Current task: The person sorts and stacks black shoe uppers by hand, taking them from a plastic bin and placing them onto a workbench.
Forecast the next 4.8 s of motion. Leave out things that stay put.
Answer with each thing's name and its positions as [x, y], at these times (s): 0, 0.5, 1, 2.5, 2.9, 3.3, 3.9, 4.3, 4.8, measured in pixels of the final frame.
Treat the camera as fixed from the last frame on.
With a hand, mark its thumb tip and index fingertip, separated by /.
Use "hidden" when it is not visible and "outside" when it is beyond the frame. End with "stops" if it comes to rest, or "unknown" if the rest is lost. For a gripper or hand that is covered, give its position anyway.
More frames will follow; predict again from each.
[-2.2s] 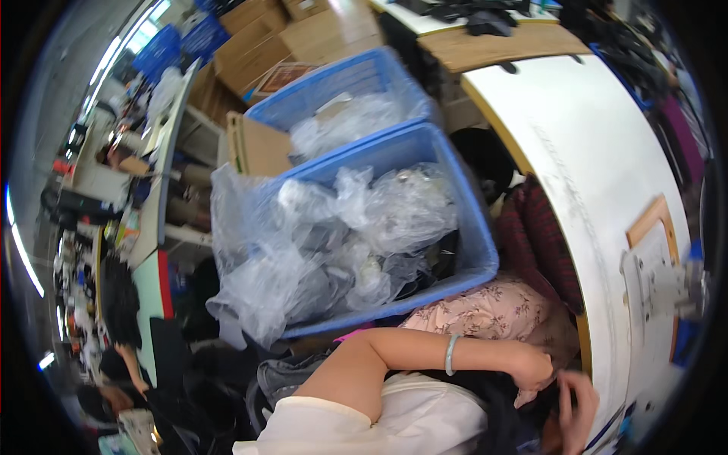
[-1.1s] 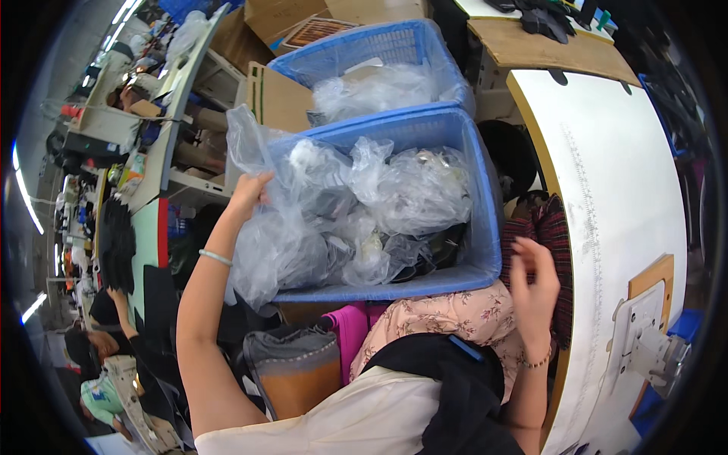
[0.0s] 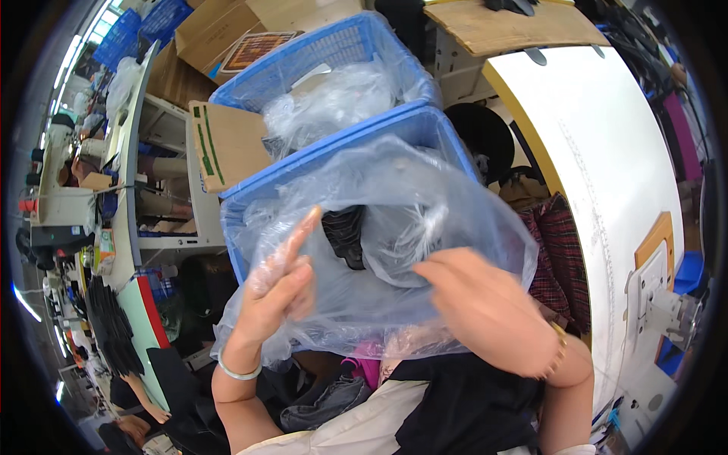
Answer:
large clear plastic bag: [370, 245] [374, 243] [377, 253] [336, 219] stops
small clear plastic bag: [400, 241] [396, 248] [645, 119] [677, 217] [665, 217] [670, 206] [674, 200] [652, 168] [640, 164]
black shoe upper: hidden hidden hidden hidden hidden hidden [660, 204] [675, 226] [629, 224]
left hand: [306, 271]/[308, 215] [321, 270]/[321, 207] [315, 280]/[319, 215] unknown
right hand: [452, 294]/[434, 265] [418, 256]/[419, 238] [700, 231]/[701, 216] unknown

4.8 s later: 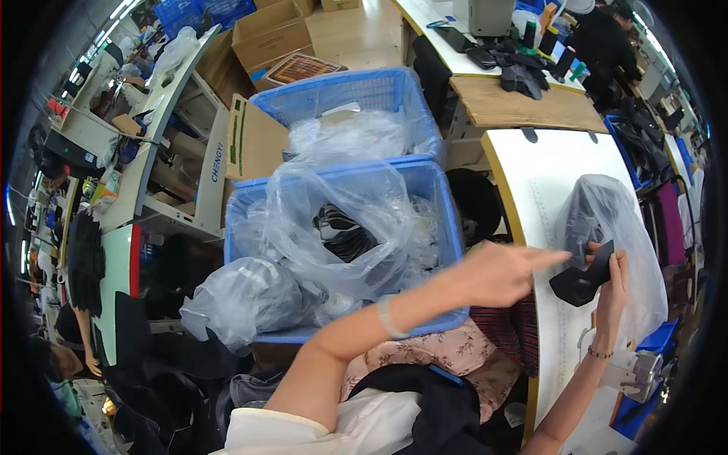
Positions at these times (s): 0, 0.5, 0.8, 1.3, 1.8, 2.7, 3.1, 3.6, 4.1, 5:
black shoe upper: [582, 279] [572, 293] [511, 297] [501, 305] [536, 304] [528, 294] [565, 282] [552, 328] [574, 337] [568, 365]
black shoe upper: hidden hidden [323, 221] [428, 234] [536, 278] [525, 277] [520, 287] [522, 297] [526, 352] [531, 341]
left hand: [522, 271]/[550, 243] [341, 216]/[342, 230] [328, 224]/[334, 229] [386, 232]/[383, 226] [521, 281]/[529, 261] [516, 285]/[522, 255] [510, 288]/[516, 251] [513, 294]/[522, 260] [532, 342]/[540, 335] [539, 325]/[551, 321]
right hand: [616, 258]/[605, 255] [605, 281]/[597, 273] [542, 272]/[538, 271] [518, 302]/[523, 276] [555, 316]/[558, 294] [546, 302]/[546, 302] [578, 304]/[578, 291] [569, 341]/[571, 325] [571, 356]/[569, 348] [563, 385]/[570, 372]

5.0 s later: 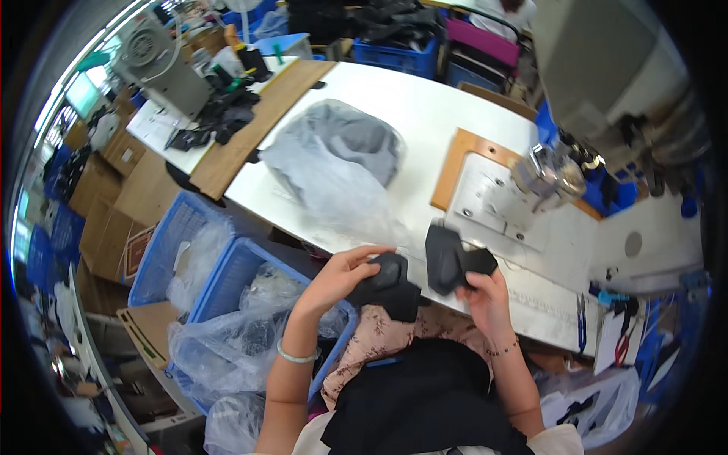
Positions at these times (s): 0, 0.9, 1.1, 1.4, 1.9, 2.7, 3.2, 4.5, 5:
large clear plastic bag: [227, 350] [243, 354] [243, 361] [222, 361] stops
small clear plastic bag: [332, 162] [332, 162] [332, 157] [340, 152] [334, 143] [326, 206] [380, 172] [389, 170] [352, 165]
black shoe upper: [453, 262] [366, 254] [403, 237] [371, 205] [353, 196] hidden hidden hidden hidden
black shoe upper: [387, 287] [244, 355] hidden hidden hidden hidden hidden hidden hidden
left hand: [376, 272]/[389, 255] [235, 344]/[231, 340] [227, 351]/[226, 352] [215, 264]/[216, 252] [276, 127]/[292, 146] [201, 157]/[226, 148] [253, 129]/[271, 127] [358, 135]/[348, 136] [309, 140]/[311, 133]
right hand: [469, 278]/[465, 262] [365, 232]/[359, 213] [414, 209]/[405, 190] [382, 203]/[379, 177] [368, 167]/[353, 160] [308, 166]/[281, 142] [381, 168]/[367, 140] [390, 171]/[369, 121] [372, 173]/[334, 122]

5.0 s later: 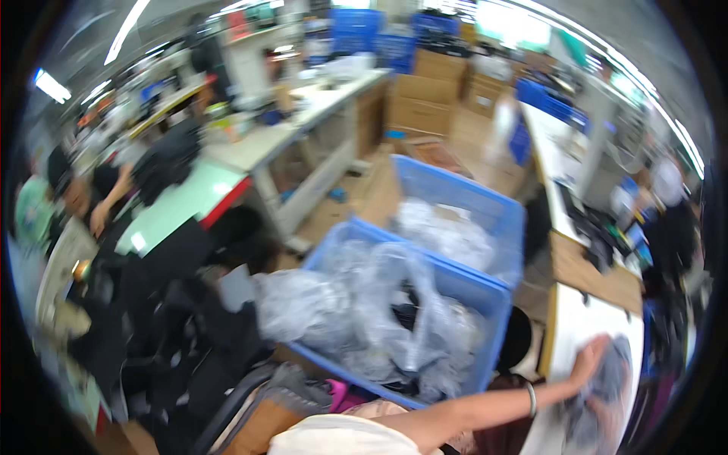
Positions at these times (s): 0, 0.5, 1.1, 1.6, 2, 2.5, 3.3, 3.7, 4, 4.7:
small clear plastic bag: [599, 392] [593, 389] [599, 372] [571, 335] [597, 344] stops
stack of black shoe uppers: hidden [600, 368] [606, 363] [632, 404] [613, 416] [585, 426] [583, 424] [572, 428] [574, 423] [613, 360]
left hand: [608, 348]/[609, 346] [601, 324]/[602, 322] [605, 319]/[601, 324] [574, 251]/[566, 253] [598, 364]/[616, 353] [594, 368]/[599, 362] [608, 400]/[600, 396] [581, 415]/[579, 411] [579, 414]/[578, 410] [615, 364]/[609, 347]
right hand: [596, 408]/[624, 368] [586, 387]/[613, 361] [587, 378]/[609, 351] [617, 410]/[640, 401] [589, 426]/[604, 418] [567, 422]/[576, 417] [556, 436]/[574, 425] outside/[550, 451] [575, 443]/[586, 443] [626, 353]/[627, 342]

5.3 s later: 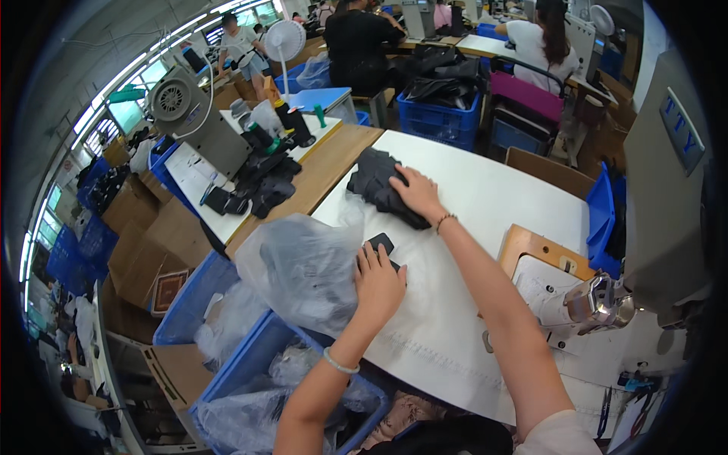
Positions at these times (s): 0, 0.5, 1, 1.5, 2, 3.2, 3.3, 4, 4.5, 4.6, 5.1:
small clear plastic bag: [307, 271] [307, 281] [307, 288] [301, 299] [298, 300] [317, 297] [317, 296] [336, 287] [346, 278] [347, 275] [298, 229]
black shoe upper: [382, 251] [382, 251] [385, 293] [443, 227] [424, 211] hidden hidden hidden hidden hidden hidden
stack of black shoe uppers: hidden hidden hidden hidden hidden [284, 291] [280, 290] [303, 283] [315, 276] [315, 274] [403, 233]
left hand: [403, 262]/[373, 242] [362, 299]/[344, 284] [277, 286]/[290, 289] [260, 266]/[272, 272] [382, 329]/[353, 322] [267, 245]/[280, 240] [272, 243]/[288, 239] [291, 227]/[298, 233] [298, 220]/[308, 225] [296, 217]/[305, 223] [238, 203]/[245, 207]
right hand: [391, 181]/[397, 167] [406, 229]/[406, 222] [392, 303]/[399, 267] [444, 215]/[441, 215] [407, 224]/[401, 225] [326, 305]/[299, 253] [320, 302]/[302, 241] [353, 264]/[333, 230] [354, 265]/[321, 250] [354, 267]/[323, 256] [417, 252]/[421, 239]

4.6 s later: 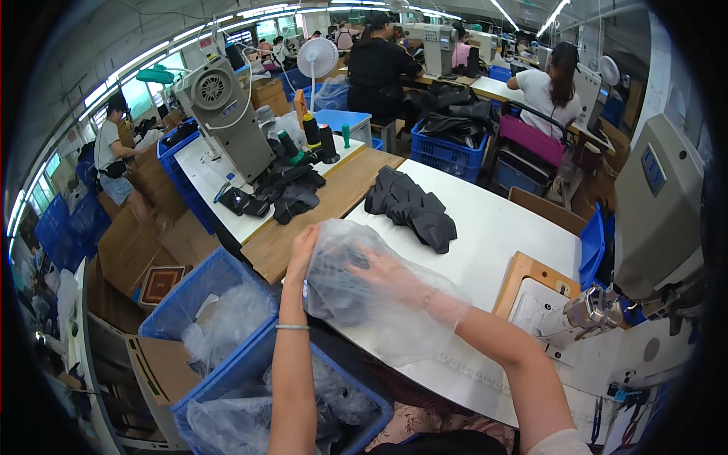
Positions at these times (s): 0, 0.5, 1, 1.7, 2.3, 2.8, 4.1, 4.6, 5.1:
small clear plastic bag: [366, 284] [315, 239] [363, 279] [363, 279] [363, 279] [347, 281] [354, 295] [364, 304] [314, 289]
stack of black shoe uppers: [345, 278] [444, 240] [486, 285] [461, 230] [455, 239] [464, 244] stops
small bunch of black shoe uppers: hidden [360, 273] [360, 273] [360, 273] [360, 273] [360, 273] [331, 291] [335, 282] [369, 296]
left hand: [319, 226]/[326, 232] [258, 204]/[264, 210] [392, 314]/[398, 309] [454, 229]/[416, 216] [348, 290]/[341, 270] [355, 321]/[335, 298] [288, 274]/[290, 261] [312, 261]/[318, 261] [220, 242]/[228, 237]
right hand: [372, 278]/[346, 264] [443, 263]/[444, 253] [485, 290]/[480, 281] [466, 227]/[464, 220] [472, 221]/[475, 209] [399, 340]/[393, 336] [336, 327]/[319, 293] [350, 295]/[322, 276] [379, 313]/[372, 293]

